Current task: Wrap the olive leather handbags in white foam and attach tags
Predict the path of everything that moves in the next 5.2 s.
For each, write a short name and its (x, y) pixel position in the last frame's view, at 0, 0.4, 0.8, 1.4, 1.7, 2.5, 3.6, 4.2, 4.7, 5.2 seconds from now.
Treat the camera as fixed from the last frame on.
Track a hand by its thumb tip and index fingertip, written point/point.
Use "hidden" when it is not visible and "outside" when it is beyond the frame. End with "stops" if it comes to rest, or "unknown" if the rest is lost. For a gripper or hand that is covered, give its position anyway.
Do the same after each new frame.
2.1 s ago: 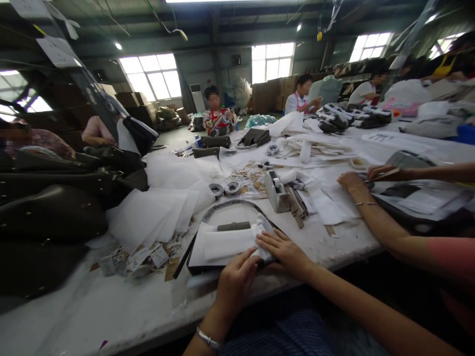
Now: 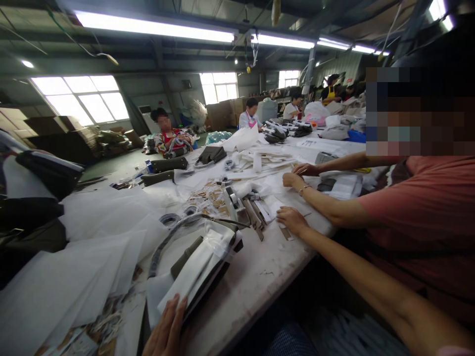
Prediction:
olive handbag wrapped in white foam: (197, 267) (196, 267) (194, 270) (186, 267) (187, 268) (165, 265) (186, 256) (217, 292) (208, 296) (212, 293)
narrow white foam strip: (275, 209) (278, 215) (269, 279) (248, 266) (245, 271) hidden hidden (207, 254) (194, 258) (175, 301)
left hand: (181, 322)/(183, 305) (183, 323)/(182, 304) (179, 326)/(175, 306) (175, 326)/(165, 308) (174, 327)/(166, 308) (155, 323)/(126, 314) (165, 320)/(160, 301) (206, 348)/(220, 321) (206, 344)/(219, 319) (207, 346)/(217, 318)
right hand: (278, 220)/(276, 219) (280, 227)/(278, 229) (257, 330)/(252, 330) (223, 299)/(216, 272) (246, 272)/(245, 258) unknown

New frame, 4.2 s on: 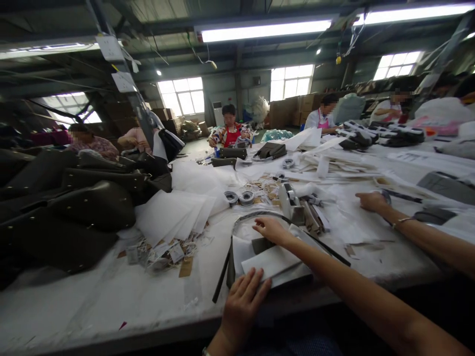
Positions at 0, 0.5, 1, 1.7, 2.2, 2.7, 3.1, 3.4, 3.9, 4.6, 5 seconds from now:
narrow white foam strip: (261, 231) (247, 231) (241, 249) (256, 280) (258, 296) (254, 267) (252, 258) (253, 260) (252, 260) (265, 308) (270, 324)
left hand: (258, 292)/(271, 281) (259, 290)/(270, 279) (258, 292)/(268, 279) (252, 290)/(253, 271) (252, 292)/(259, 275) (259, 301)/(257, 273) (252, 291)/(261, 276) stops
right hand: (253, 228)/(253, 225) (241, 220)/(243, 222) (248, 245)/(244, 241) (268, 296)/(258, 295) (275, 329)/(266, 315) (269, 286)/(256, 272) (261, 254)/(254, 248) (249, 245)/(256, 248) (253, 251)/(247, 244) (273, 320)/(264, 319) (285, 340)/(273, 345)

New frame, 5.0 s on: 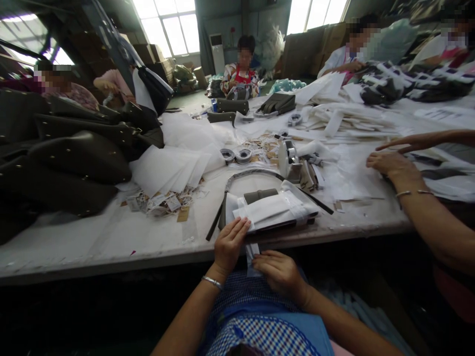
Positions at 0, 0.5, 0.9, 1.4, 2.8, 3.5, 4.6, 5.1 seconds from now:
olive handbag wrapped in white foam: (267, 211) (267, 211) (264, 207) (263, 208) (262, 209) (262, 209) (257, 213) (257, 211)
narrow white foam strip: (252, 255) (251, 236) (245, 218) stops
left hand: (242, 233)/(250, 222) (244, 236)/(251, 224) (239, 234)/(245, 225) (239, 232)/(247, 218) (233, 233)/(246, 218) stops
right hand: (263, 265)/(253, 268) (260, 234)/(251, 237) (247, 214)/(246, 217) (244, 213)/(248, 213) (298, 152)/(299, 158) (313, 173)/(312, 176) (306, 168)/(311, 165) (307, 182)/(312, 182)

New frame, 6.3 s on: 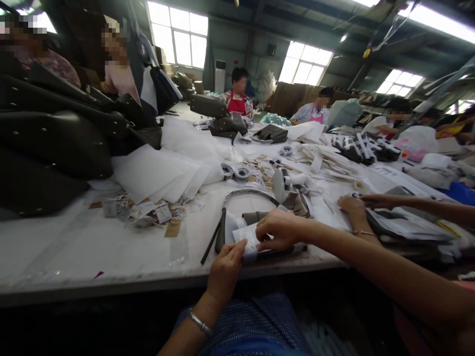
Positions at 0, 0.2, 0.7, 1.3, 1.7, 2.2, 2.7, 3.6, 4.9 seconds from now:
roll of clear tape: (242, 174) (242, 174) (242, 174) (242, 174) (242, 174) (242, 174) (242, 174) (242, 174) (256, 159)
left hand: (235, 257)/(247, 240) (233, 258)/(246, 239) (235, 259)/(249, 240) (240, 258)/(251, 245) (241, 258)/(250, 245) (241, 256)/(251, 244) (240, 257)/(252, 245) (226, 213)/(222, 206) unknown
right hand: (261, 249)/(266, 245) (250, 241)/(253, 236) (246, 238)/(247, 233) (246, 232)/(245, 232) (243, 232)/(245, 226) (239, 224)/(239, 217) (237, 223)/(237, 217) (302, 232)/(304, 223) (258, 163)/(257, 160)

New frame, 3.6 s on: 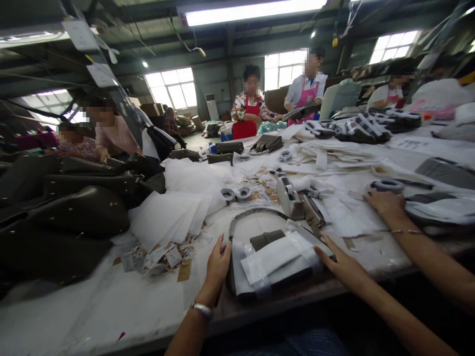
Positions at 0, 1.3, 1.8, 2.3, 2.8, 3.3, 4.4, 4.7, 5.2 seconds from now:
olive handbag wrapped in white foam: (273, 259) hidden (266, 269) (259, 301) (264, 277) (262, 251) (253, 268) stops
roll of clear tape: (243, 193) (252, 177) (281, 239) (253, 231) (241, 222) (245, 223) (244, 218) stops
brown cardboard strip: hidden hidden hidden hidden hidden hidden (344, 231) (307, 254) (304, 250)
right hand: (317, 247)/(319, 235) (251, 182)/(252, 179) (285, 260)/(281, 250) (252, 263)/(247, 251) (291, 247)/(284, 236) (318, 209)/(321, 211) (349, 226)/(340, 222) (327, 258)/(321, 255) (321, 260)/(320, 253)

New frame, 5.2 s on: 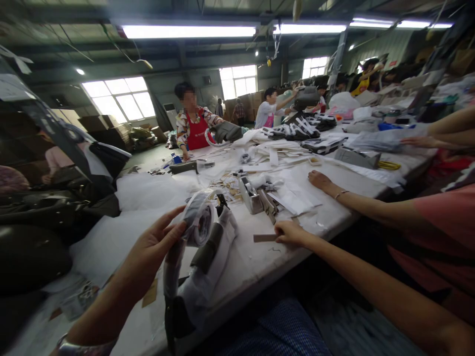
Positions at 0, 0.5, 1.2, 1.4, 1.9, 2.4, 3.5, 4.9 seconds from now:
olive handbag wrapped in white foam: (204, 262) (200, 268) (198, 278) (201, 273) (204, 261) (194, 273) (226, 255) (214, 253)
roll of clear tape: (200, 220) (196, 221) (203, 225) (205, 222) (204, 222) (204, 219) (212, 218) (197, 225)
brown cardboard strip: (267, 237) (263, 220) (206, 224) (206, 220) (191, 219) (188, 219) (285, 231) hidden
left hand: (186, 223)/(184, 207) (183, 221)/(183, 207) (193, 225)/(192, 210) (195, 226)/(195, 210) (197, 230)/(192, 207) (194, 229)/(195, 217) (191, 238)/(190, 226) (193, 234)/(188, 225)
right hand: (278, 241)/(276, 236) (271, 220)/(268, 224) (209, 234)/(209, 239) (203, 229)/(197, 234) (199, 226)/(195, 229) (208, 219)/(201, 231) (199, 235)/(204, 227) (251, 202)/(243, 212)

